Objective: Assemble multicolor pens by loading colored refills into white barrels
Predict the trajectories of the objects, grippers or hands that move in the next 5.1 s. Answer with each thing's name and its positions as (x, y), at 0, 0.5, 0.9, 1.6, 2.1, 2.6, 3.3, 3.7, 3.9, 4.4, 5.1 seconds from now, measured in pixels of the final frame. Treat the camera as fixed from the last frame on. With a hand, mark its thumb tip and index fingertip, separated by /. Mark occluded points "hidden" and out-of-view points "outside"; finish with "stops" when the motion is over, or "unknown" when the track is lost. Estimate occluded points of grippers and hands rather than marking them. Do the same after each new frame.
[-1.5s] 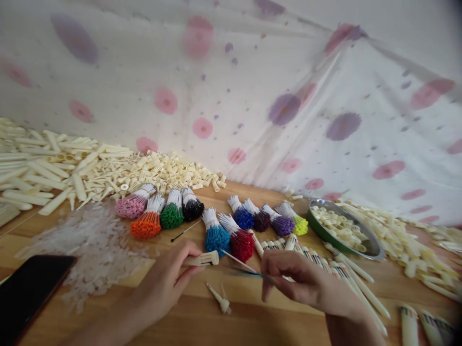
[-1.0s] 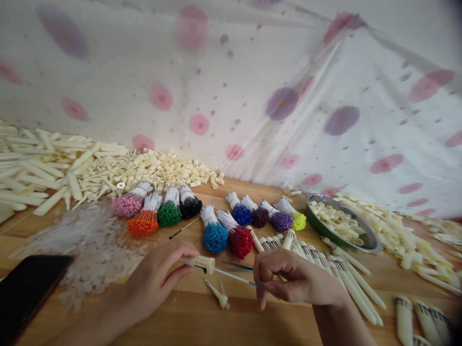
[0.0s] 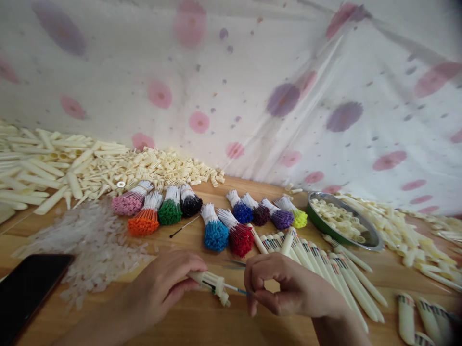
white pen barrel: (206, 281) (199, 263) (197, 261) (201, 265) (204, 269) (195, 261) (187, 249) (188, 250) (189, 251) (190, 253) (247, 247)
light blue refill: (232, 287) (218, 270) (219, 265) (219, 269) hidden hidden hidden hidden hidden hidden hidden
left hand: (195, 276)/(206, 273) (187, 265)/(199, 255) (184, 262)/(197, 254) (187, 267)/(200, 258) (190, 270)/(203, 262) (184, 261)/(191, 263) (186, 254)/(182, 253) (187, 255)/(184, 252) (189, 256)/(186, 255) (188, 256)/(187, 256) (255, 250)/(249, 252)
right hand: (252, 295)/(266, 314) (224, 271)/(221, 278) (228, 268)/(218, 264) (223, 271)/(213, 270) (219, 277)/(209, 292) (220, 272)/(207, 267) (249, 224)/(247, 231) (249, 227)/(245, 227) (246, 225)/(239, 228) (252, 228)/(243, 230) (255, 230)/(253, 237)

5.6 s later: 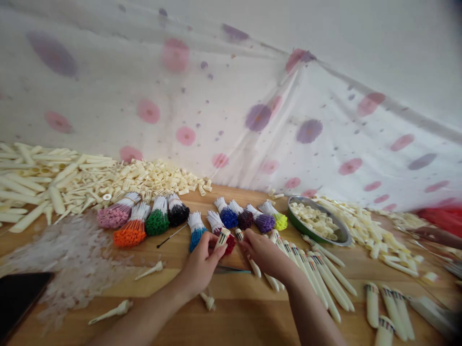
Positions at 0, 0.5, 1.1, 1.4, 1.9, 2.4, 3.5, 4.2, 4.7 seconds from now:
white pen barrel: (220, 242) (187, 251) (182, 262) (182, 262) (187, 268) stops
red refill: hidden (230, 241) (217, 262) (220, 261) (215, 266) (213, 271) (205, 264) hidden hidden
left hand: (227, 245)/(223, 246) (186, 255)/(186, 254) (177, 262)/(179, 261) (175, 263)/(179, 261) (177, 264)/(183, 265) (181, 268)/(188, 268) (177, 269)/(184, 267) (180, 266)/(184, 265) (177, 270)/(183, 268)
right hand: (245, 241)/(246, 249) (255, 244)/(253, 251) (237, 259)/(235, 266) (240, 259)/(238, 266) (232, 264)/(231, 272) (228, 270)/(224, 277) (210, 260)/(208, 265) (207, 265)/(197, 268) (203, 265)/(198, 282)

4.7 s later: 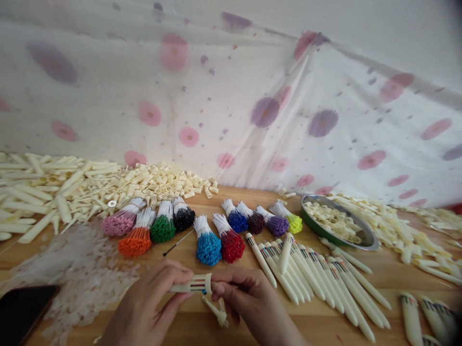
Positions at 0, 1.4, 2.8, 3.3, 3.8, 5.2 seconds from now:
white pen barrel: (193, 284) (188, 279) (207, 246) (207, 253) (204, 251) (158, 237)
bundle of dark blue refills: (235, 218) (235, 218) (235, 219) (235, 219) (239, 227) (242, 224)
left hand: (184, 286)/(189, 283) (174, 281)/(183, 284) (213, 250)/(215, 246) (212, 260)/(214, 252) (208, 258)/(211, 251) (162, 241)/(164, 233)
right hand: (211, 282)/(207, 300) (210, 291)/(200, 282) (237, 213)/(239, 211) (235, 216)/(237, 212) (244, 227)/(246, 222) (206, 209)/(204, 215)

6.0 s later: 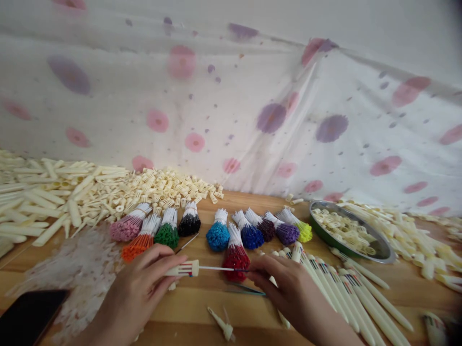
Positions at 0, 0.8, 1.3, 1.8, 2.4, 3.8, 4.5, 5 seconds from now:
white pen barrel: (181, 269) (190, 283) (193, 288) (193, 287) (194, 289) (197, 289) (205, 294) (201, 295)
dark blue refill: (222, 269) (220, 284) (224, 289) (227, 287) (227, 288) (218, 293) hidden hidden
left hand: (174, 270)/(188, 261) (182, 279)/(197, 270) (183, 285)/(199, 277) (184, 284)/(200, 274) (184, 286)/(200, 277) (182, 284)/(204, 277) (193, 289)/(211, 282) (189, 295)/(208, 284)
right hand: (251, 271)/(247, 279) (242, 288)/(238, 297) (251, 286)/(244, 298) (254, 291)/(245, 298) (254, 288)/(247, 299) (225, 289)/(223, 305) (228, 293)/(221, 314) (224, 298)/(213, 311)

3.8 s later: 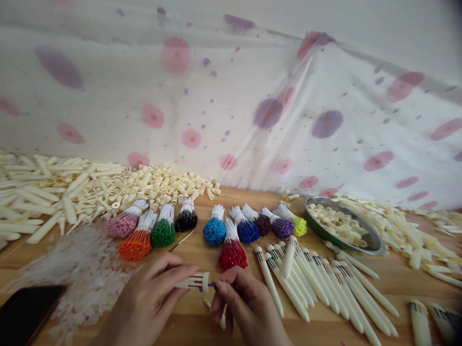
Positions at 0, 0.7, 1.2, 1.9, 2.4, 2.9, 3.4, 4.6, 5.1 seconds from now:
white pen barrel: (192, 282) (200, 286) (196, 287) (198, 291) (199, 297) (201, 291) (202, 293) (202, 295) (204, 297)
left hand: (177, 277)/(200, 270) (188, 281)/(206, 274) (184, 288)/(203, 276) (184, 293)/(205, 277) (193, 303)/(208, 285) (183, 295)/(207, 276) (189, 292)/(208, 279) (181, 300)/(203, 276) (185, 297)/(209, 276)
right hand: (219, 280)/(218, 296) (222, 284)/(216, 304) (218, 289)/(208, 302) (218, 291)/(210, 309) (223, 300)/(220, 313) (221, 295)/(214, 313) (219, 298)/(203, 302) (216, 298)/(214, 317) (219, 300)/(216, 317)

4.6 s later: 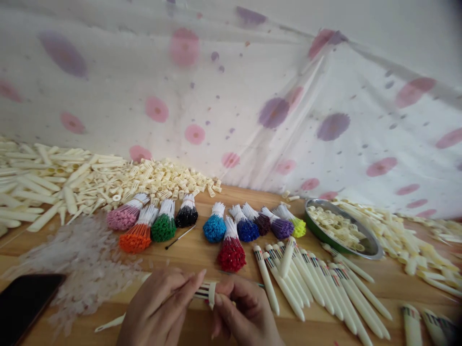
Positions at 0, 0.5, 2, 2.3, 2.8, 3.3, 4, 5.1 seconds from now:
white pen barrel: (202, 290) (204, 292) (202, 291) (202, 296) (202, 294) (200, 290) (180, 279) (186, 271)
teal tweezers: (251, 284) (251, 284) (251, 284) (251, 284) (251, 284) (251, 284) (237, 279) (229, 291)
left hand: (180, 294)/(204, 272) (185, 291)/(210, 272) (185, 291)/(207, 273) (187, 292)/(207, 279) (187, 295)/(209, 275) (181, 286)/(205, 276) (190, 279)/(187, 272) (191, 268)/(188, 264)
right hand: (216, 294)/(213, 312) (219, 296)/(214, 312) (214, 293)/(219, 311) (212, 299)/(218, 319) (215, 294)/(217, 317) (219, 295)/(214, 309) (240, 292)/(240, 279) (220, 287)/(217, 287)

